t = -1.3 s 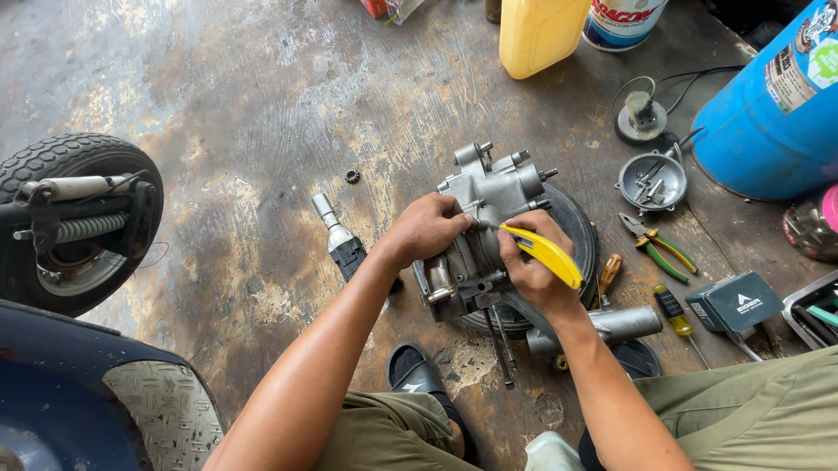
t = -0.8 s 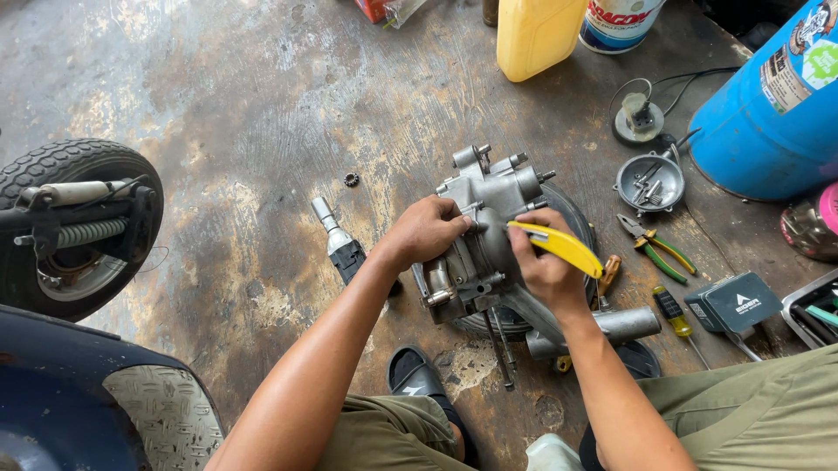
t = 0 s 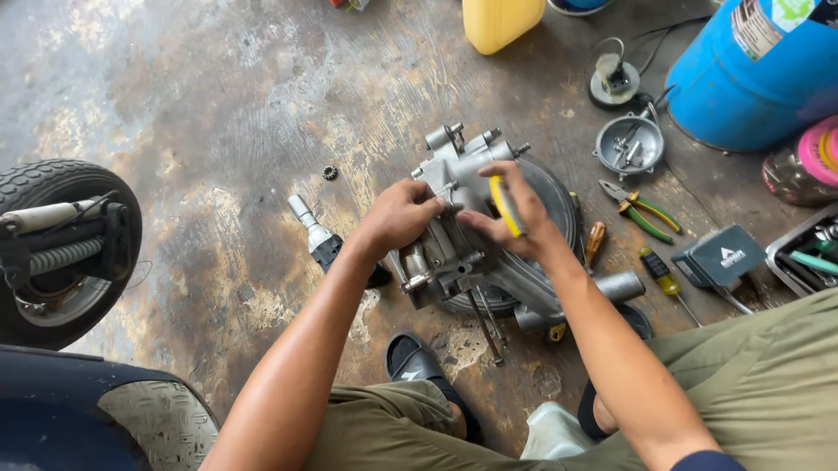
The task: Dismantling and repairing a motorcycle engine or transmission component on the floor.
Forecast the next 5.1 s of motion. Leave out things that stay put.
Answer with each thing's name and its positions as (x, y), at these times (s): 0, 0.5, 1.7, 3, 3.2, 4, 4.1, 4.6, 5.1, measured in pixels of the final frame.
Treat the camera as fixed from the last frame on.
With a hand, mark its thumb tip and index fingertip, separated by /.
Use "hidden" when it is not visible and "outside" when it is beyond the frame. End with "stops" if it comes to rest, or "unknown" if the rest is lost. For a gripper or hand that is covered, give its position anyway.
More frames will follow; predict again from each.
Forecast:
yellow utility knife: (504, 205) (548, 208) (535, 272) (535, 309) (532, 310) (579, 291) (620, 268) (621, 179) (623, 212)
grey metal engine casing: (458, 229) (467, 226) (504, 225) (508, 215) (510, 214) (514, 212) (513, 215) (519, 216) (519, 189)
left hand: (445, 210)/(437, 220) (445, 206)/(438, 217) (492, 130)/(482, 153) (497, 124)/(505, 135) (493, 128)/(504, 136) (500, 114)/(510, 136) (505, 112)/(512, 135) (538, 131)/(527, 142) (534, 125)/(527, 136)
right hand: (457, 215)/(482, 171) (528, 183)/(524, 171) (511, 268)/(531, 247) (532, 327)/(544, 277) (536, 330)/(545, 278) (568, 278)/(577, 253) (606, 244)/(610, 224) (618, 194)/(630, 186) (625, 229)/(642, 230)

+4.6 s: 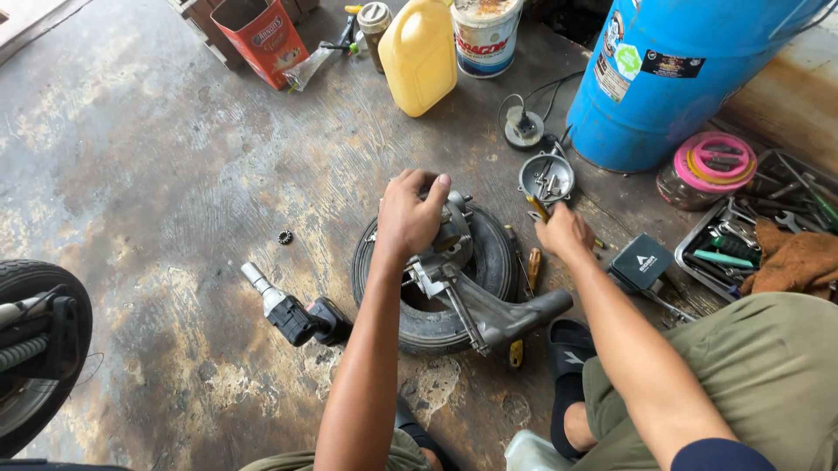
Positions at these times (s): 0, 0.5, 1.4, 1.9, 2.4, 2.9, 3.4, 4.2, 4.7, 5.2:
yellow utility knife: (541, 211) (552, 238) (543, 259) stops
grey metal engine casing: (445, 251) (441, 225) (421, 257) (419, 252) (419, 251) (418, 250) (422, 248) stops
left hand: (447, 177)/(443, 188) (443, 173)/(442, 183) (401, 203)/(404, 194) (392, 222)/(376, 197) (390, 222)/(376, 197) (389, 219)/(377, 194) (388, 222)/(375, 199) (397, 252)/(397, 242) (410, 260)/(400, 244) (406, 263)/(401, 247)
right hand: (540, 224)/(549, 215) (555, 254)/(570, 252) (494, 302)/(483, 319) (474, 342)/(478, 364) (485, 334)/(477, 346) (476, 334)/(468, 348) (469, 338)/(461, 350) (459, 347)/(462, 354) stops

